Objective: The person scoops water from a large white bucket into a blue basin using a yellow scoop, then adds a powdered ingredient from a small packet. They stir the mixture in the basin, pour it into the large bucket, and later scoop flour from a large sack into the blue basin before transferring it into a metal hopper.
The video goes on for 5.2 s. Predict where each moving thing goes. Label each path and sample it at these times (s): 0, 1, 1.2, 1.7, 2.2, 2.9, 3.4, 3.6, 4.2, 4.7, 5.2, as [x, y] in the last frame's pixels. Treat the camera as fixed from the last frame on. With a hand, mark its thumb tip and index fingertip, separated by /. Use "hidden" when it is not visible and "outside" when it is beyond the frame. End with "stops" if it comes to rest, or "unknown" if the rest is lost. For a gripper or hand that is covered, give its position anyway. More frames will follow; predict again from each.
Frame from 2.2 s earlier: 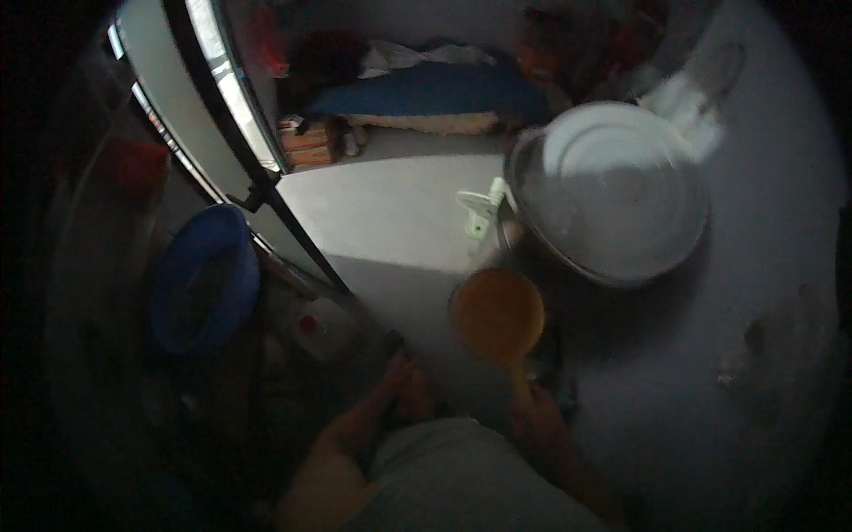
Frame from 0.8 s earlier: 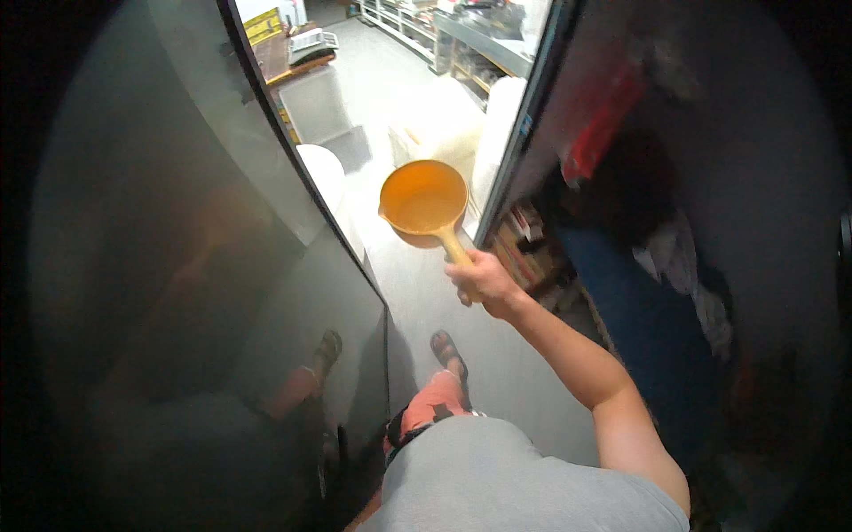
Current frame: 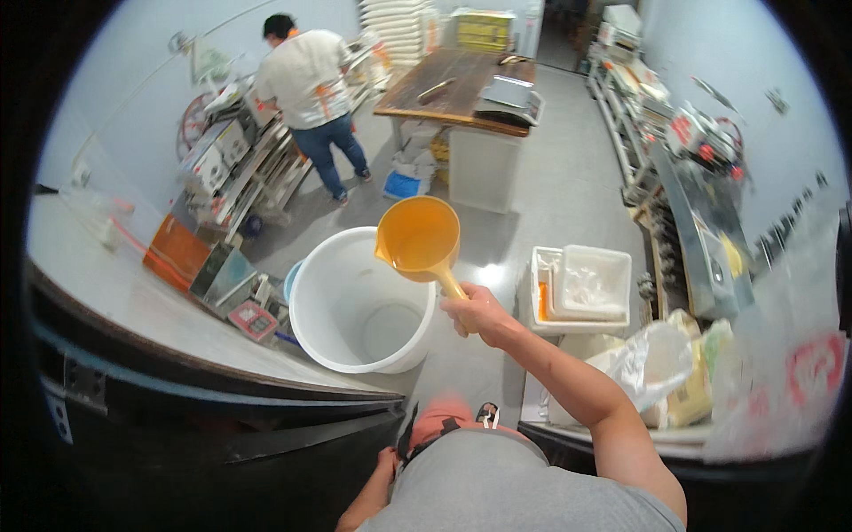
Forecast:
yellow plastic scoop: [421, 245] [296, 141] [281, 153] [269, 191] [279, 218] [274, 211] [266, 202] [274, 201] [349, 234] [357, 230] [346, 230]
large white bucket: [362, 302] [362, 302] [362, 302] [337, 255] [325, 245] [331, 247] [331, 241] [334, 243] [340, 248] [345, 254] [347, 255]
left hand: [403, 443]/[405, 444] [407, 309]/[423, 324] [409, 276]/[428, 291] [420, 269]/[451, 285] [411, 231]/[432, 228] [419, 225]/[439, 224] [415, 221]/[435, 221] [417, 220]/[438, 220] stops
right hand: [448, 302]/[454, 303] [330, 142]/[332, 148] [309, 148]/[315, 154] [295, 180]/[299, 183] [302, 201]/[298, 202] [292, 195]/[294, 196] [290, 176]/[292, 179] [296, 164]/[298, 172] [355, 193]/[351, 208] [359, 191]/[356, 200] [363, 190]/[358, 204]

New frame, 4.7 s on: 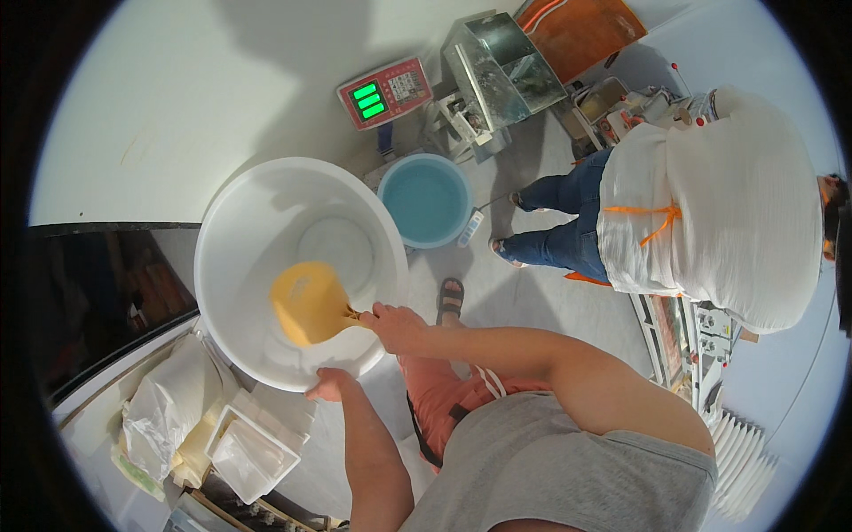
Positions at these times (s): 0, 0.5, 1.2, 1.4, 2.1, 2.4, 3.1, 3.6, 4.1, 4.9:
yellow plastic scoop: [313, 305] [322, 290] [327, 298] [327, 271] [426, 189] [463, 189] [472, 216] [471, 217] [453, 214] [443, 195]
left hand: [320, 372]/[308, 393] [318, 373]/[307, 390] [321, 372]/[309, 388] [322, 373]/[310, 389] [406, 407]/[412, 404] [483, 424]/[490, 427] [496, 424]/[498, 422] [495, 397]/[488, 397] [515, 393]/[516, 392] [542, 411]/[543, 419]
right hand: [380, 332]/[370, 320] [365, 342]/[361, 321] [372, 351]/[377, 329] [379, 334]/[380, 316] [458, 232]/[460, 231] [475, 216]/[477, 215] [487, 236]/[486, 236] [490, 228]/[491, 228] [462, 211]/[467, 212] [454, 190]/[460, 193]

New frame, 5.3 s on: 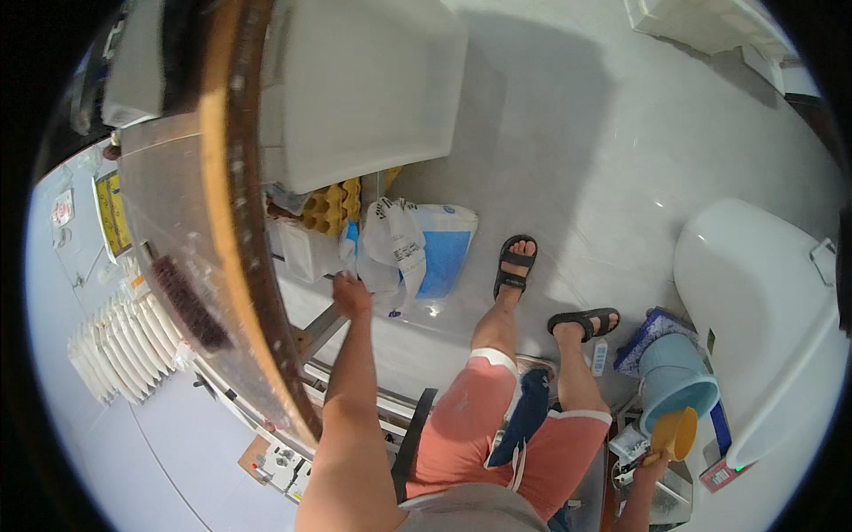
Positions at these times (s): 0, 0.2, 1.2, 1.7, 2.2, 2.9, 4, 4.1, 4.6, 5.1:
yellow plastic scoop: [674, 435] [672, 441] [670, 445] [691, 432] [687, 433] [668, 426] [681, 433] stops
small blue and white packet: [349, 249] [425, 258] [335, 246] [335, 246] [335, 246] [335, 246] hidden hidden hidden hidden
small blue and white packet: hidden hidden hidden hidden hidden [380, 281] outside outside outside hidden
left hand: [349, 274]/[349, 279] [416, 286]/[418, 287] [362, 278]/[355, 279] [402, 240]/[406, 241] [403, 234]/[408, 235] [365, 283]/[370, 290] outside outside unknown
right hand: [668, 447]/[661, 448] [657, 454]/[652, 454] [663, 458]/[657, 463] [678, 455]/[674, 459] [678, 454]/[675, 458] [658, 445]/[653, 447] outside outside outside unknown

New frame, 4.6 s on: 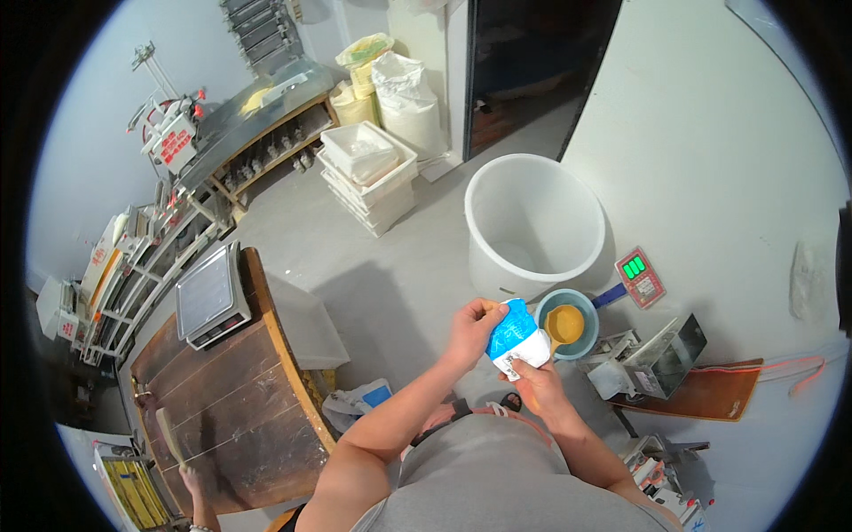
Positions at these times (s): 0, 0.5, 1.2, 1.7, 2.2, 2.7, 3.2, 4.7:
small blue and white packet: [516, 339] [588, 367] [583, 374] [574, 363] [558, 362] [538, 364] [487, 368] [584, 346]
left hand: [505, 308]/[504, 309] [591, 353]/[588, 350] [583, 363]/[579, 362] [573, 349]/[565, 347] [562, 350]/[562, 347] [539, 362]/[543, 358] [480, 366]/[477, 366] [577, 361]/[582, 349]
right hand: [517, 360]/[517, 338] [603, 360]/[605, 359] [598, 360]/[603, 362] [589, 344]/[586, 342] [580, 344]/[586, 344] [555, 357]/[560, 355] [541, 311]/[539, 320] [596, 356]/[593, 350]

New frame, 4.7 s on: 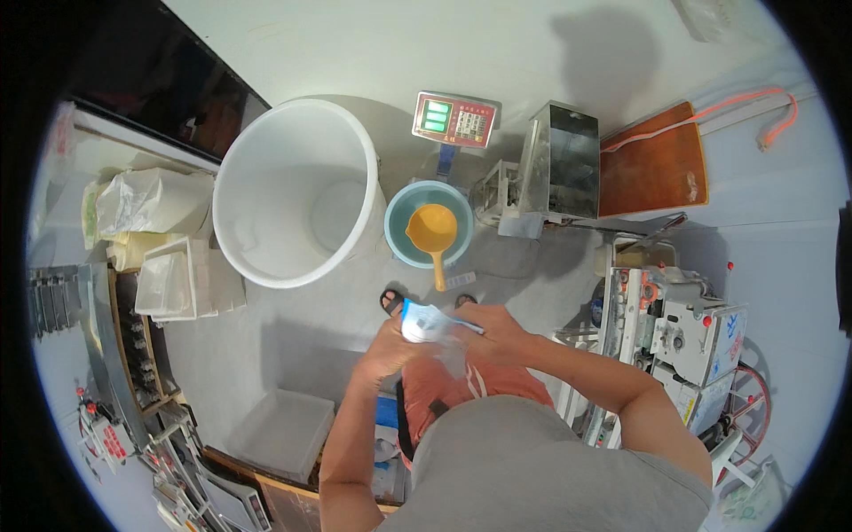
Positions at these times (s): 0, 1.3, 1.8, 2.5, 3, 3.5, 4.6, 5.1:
yellow plastic scoop: [433, 233] [465, 226] [464, 222] [460, 222] [463, 218] [469, 221] [465, 224] [461, 194]
small blue and white packet: [433, 326] [432, 274] [425, 268] [410, 266] [421, 261] [428, 259] [426, 269] [439, 262]
left hand: [439, 350]/[436, 321] [426, 270]/[435, 269] [420, 261]/[431, 262] [407, 254]/[417, 261] [416, 253]/[424, 256] [424, 252]/[430, 253] [421, 261]/[429, 262] [438, 261]/[441, 260]
right hand: [452, 332]/[446, 318] [456, 273]/[459, 277] [452, 269]/[455, 274] [441, 272]/[444, 277] [450, 268]/[453, 272] [466, 269]/[470, 273] [465, 271]/[470, 276] [454, 244]/[457, 245]

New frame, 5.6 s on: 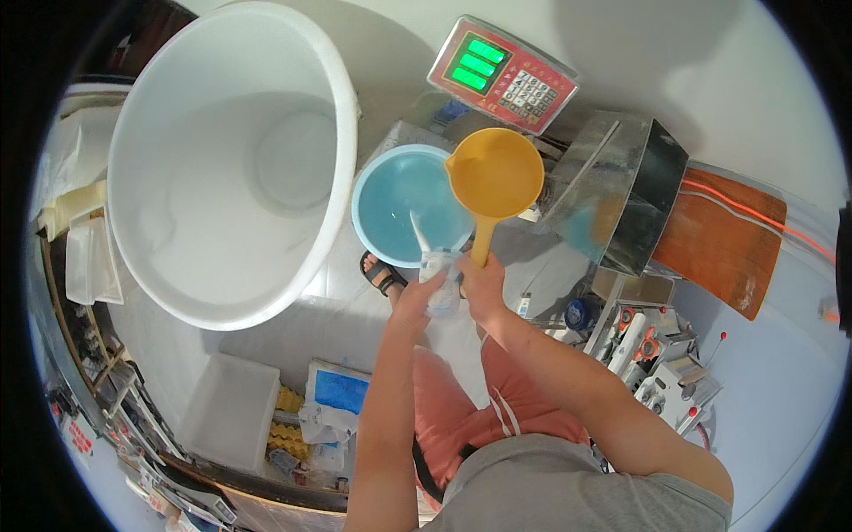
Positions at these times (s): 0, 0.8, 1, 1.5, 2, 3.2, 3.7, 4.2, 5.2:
yellow plastic scoop: [495, 180] [491, 173] [489, 174] [491, 173] [488, 177] [495, 197] [475, 201] [465, 215] [461, 223]
small blue and white packet: [442, 279] [443, 282] [444, 282] [445, 281] [447, 285] [460, 296] [457, 312] [366, 384] [311, 443]
left hand: [441, 272]/[447, 270] [429, 260]/[447, 261] [433, 260]/[448, 261] [444, 264]/[449, 261] [440, 264]/[447, 264] [467, 303]/[456, 282] [442, 322]/[437, 313] [373, 386]/[371, 386] [351, 414]/[350, 421]
right hand: [460, 260]/[463, 256] [461, 258]/[465, 256] [460, 257]/[463, 255] [465, 256]/[467, 255] [461, 261]/[464, 259] [484, 288]/[485, 282] [482, 290]/[484, 285] [492, 277]/[499, 274] [480, 269]/[490, 273]

